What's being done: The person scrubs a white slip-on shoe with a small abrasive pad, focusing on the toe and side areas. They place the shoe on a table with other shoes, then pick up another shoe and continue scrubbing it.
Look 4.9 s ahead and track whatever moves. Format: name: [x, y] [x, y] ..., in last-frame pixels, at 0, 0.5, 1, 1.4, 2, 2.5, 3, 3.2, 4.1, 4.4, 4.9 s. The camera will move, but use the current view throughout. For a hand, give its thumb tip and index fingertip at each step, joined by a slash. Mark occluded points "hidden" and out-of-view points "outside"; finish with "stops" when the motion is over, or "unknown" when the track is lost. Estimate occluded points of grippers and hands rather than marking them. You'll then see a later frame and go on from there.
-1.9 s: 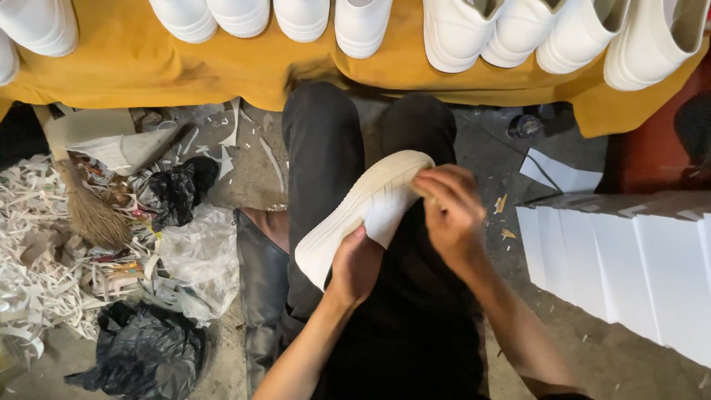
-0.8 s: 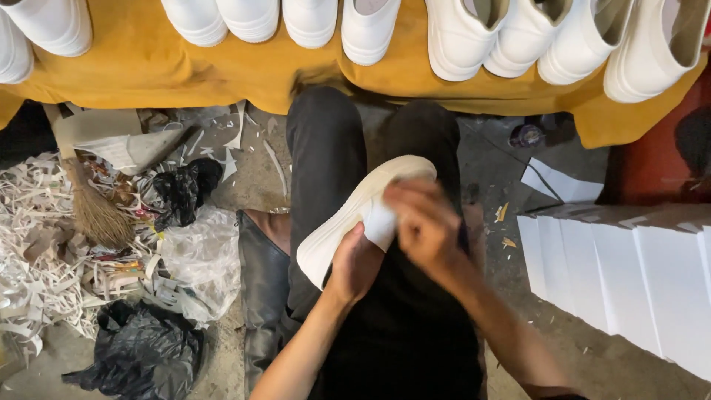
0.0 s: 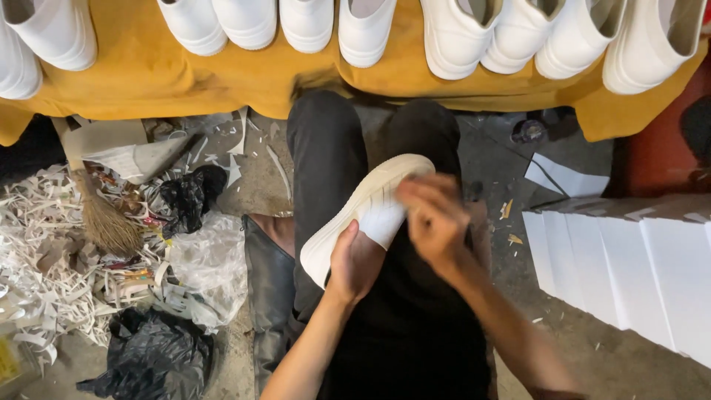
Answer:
small tan abrasive pad: [404, 193] [427, 182] [423, 201] [389, 234] [415, 199] [404, 215] [391, 236] [415, 206] [393, 230] [397, 224] [396, 239]
left hand: [350, 197]/[401, 191] [339, 196]/[384, 179] [348, 197]/[381, 177] [345, 197]/[379, 173] [349, 194]/[380, 172] [350, 195]/[380, 170] [351, 194]/[379, 171] [353, 198]/[380, 175] [352, 206]/[392, 194] [360, 217]/[393, 202] [379, 223]/[410, 219]
right hand: [412, 190]/[400, 196] [434, 183]/[423, 178] [425, 196]/[421, 190] [382, 231]/[377, 233] [409, 199]/[409, 198] [393, 216]/[397, 215] [382, 233]/[388, 247] [400, 213]/[409, 222] [382, 230]/[389, 234] [390, 219]/[395, 229] [389, 236]/[398, 245]

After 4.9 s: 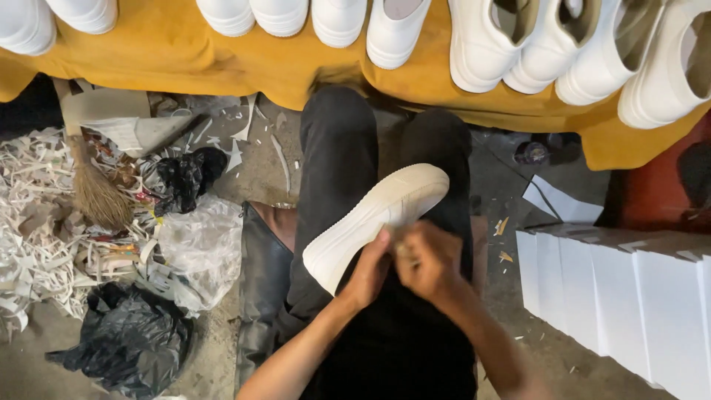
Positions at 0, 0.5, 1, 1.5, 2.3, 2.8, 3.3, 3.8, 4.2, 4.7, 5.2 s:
white slip-on shoe: [369, 222] [377, 236] [381, 240] [389, 242] [389, 244] [383, 240] stops
small tan abrasive pad: [402, 246] [443, 219] [411, 253] [493, 196] [379, 296] [410, 267] [422, 267] [425, 262] [426, 252] [418, 264] [419, 263]
left hand: [387, 227]/[417, 227] [431, 291]/[426, 265] [432, 307]/[429, 265] [444, 301]/[441, 262] [446, 299]/[445, 261] [438, 302]/[439, 263] [435, 301]/[436, 262] [433, 298]/[434, 259] [432, 297]/[433, 258] [431, 291]/[432, 251] [428, 288]/[431, 249]
right hand: [396, 242]/[404, 251] [432, 211]/[434, 209] [407, 249]/[405, 247] [483, 191]/[485, 186] [369, 293]/[363, 285] [401, 260]/[400, 257] [412, 258]/[412, 259] [415, 256]/[421, 256] [410, 247]/[417, 248] [406, 260]/[413, 261] [410, 255]/[415, 258]

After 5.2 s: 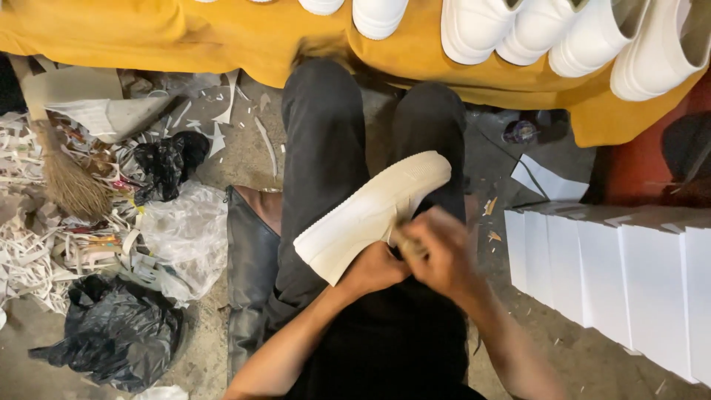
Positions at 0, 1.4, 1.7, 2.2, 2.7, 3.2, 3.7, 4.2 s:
small tan abrasive pad: [408, 241] [389, 238] [388, 244] [409, 218] [511, 145] [420, 218] [460, 185] [455, 177]
left hand: [416, 267]/[418, 227] [387, 228]/[393, 241] [380, 224]/[395, 241] [383, 233]/[382, 247] [388, 229]/[398, 240] [412, 259]/[412, 235] [391, 248]/[403, 220] [374, 228]/[399, 200]
right hand: [398, 234]/[403, 236] [389, 233]/[390, 245] [381, 232]/[381, 245] [410, 219]/[414, 210] [507, 142]/[515, 144] [408, 209]/[415, 204] [452, 179]/[462, 181] [449, 168]/[445, 167]

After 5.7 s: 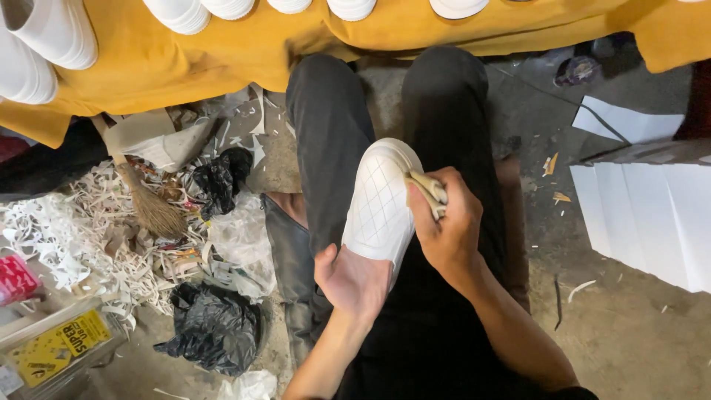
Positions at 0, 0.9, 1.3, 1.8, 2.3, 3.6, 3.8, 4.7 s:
white slip-on shoe: [378, 217] [368, 212] [370, 211] [402, 247] [369, 236] [348, 303] [351, 303] [365, 309]
small tan abrasive pad: [429, 191] [418, 170] [416, 186] [587, 196] [437, 253] hidden hidden [480, 200]
left hand: [331, 242]/[364, 195] [350, 233]/[375, 182] [360, 231]/[393, 186] [469, 317]/[474, 274] [457, 289]/[461, 264] [358, 341]/[366, 318] [357, 345]/[390, 325] [361, 356]/[349, 283]
right hand: [413, 181]/[421, 187] [404, 160]/[415, 165] [403, 175]/[418, 179] [570, 185]/[589, 183] [440, 246]/[428, 243] [406, 257]/[389, 238] [385, 310]/[369, 287] [484, 197]/[483, 172]

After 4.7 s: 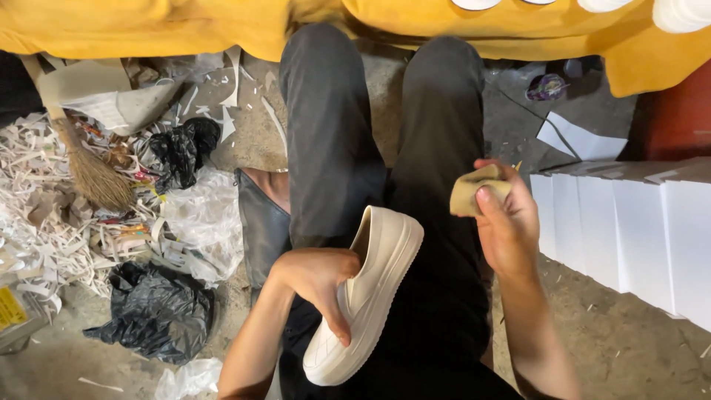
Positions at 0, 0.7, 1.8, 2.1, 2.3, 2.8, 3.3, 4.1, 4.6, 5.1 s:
white slip-on shoe: [370, 294] [390, 293] stops
small tan abrasive pad: [478, 193] [413, 236] [414, 231] [415, 231] [411, 230] [419, 227] [431, 239] [442, 256] [439, 244] [436, 252]
left hand: [346, 343]/[337, 268] [414, 290]/[411, 198] [392, 254]/[371, 227] [383, 242]/[352, 211] [375, 236]/[349, 226] [391, 239]/[379, 236] [398, 252]/[400, 229] [406, 257]/[396, 257] [405, 257]/[397, 239] [400, 254]/[380, 229]
right hand: [483, 191]/[481, 166] [427, 243]/[432, 234] [442, 244]/[464, 200] [453, 250]/[478, 230] [436, 253]/[444, 237] [449, 242]/[459, 227] [467, 267]/[462, 232] [484, 259]/[481, 244] [480, 248]/[478, 227] [474, 255]/[485, 224]

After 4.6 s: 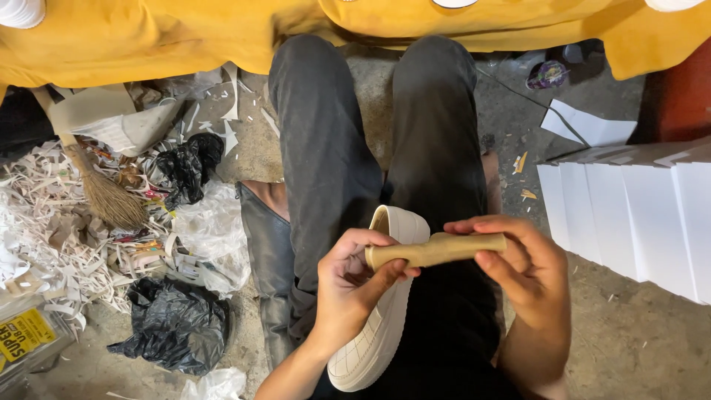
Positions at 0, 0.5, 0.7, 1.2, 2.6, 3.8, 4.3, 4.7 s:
white slip-on shoe: [384, 303] [384, 303] [384, 303] [384, 303] [367, 296] [392, 228] [377, 242] [375, 247]
small tan abrasive pad: [435, 250] [434, 257] [439, 274] [414, 301] hidden [507, 198] [520, 229] [468, 228]
left hand: [401, 264]/[392, 247] [396, 262]/[374, 238] [400, 274]/[377, 238] [402, 298]/[402, 228] [340, 234]/[383, 221] [348, 282]/[386, 230] [436, 313]/[419, 236] [421, 301]/[407, 269]
right hand: [477, 251]/[474, 230] [474, 257]/[482, 226] [484, 267]/[476, 238] [422, 295]/[414, 266] [390, 330]/[365, 312] [478, 210]/[498, 188] [506, 238]/[522, 221] [468, 212]/[460, 210]

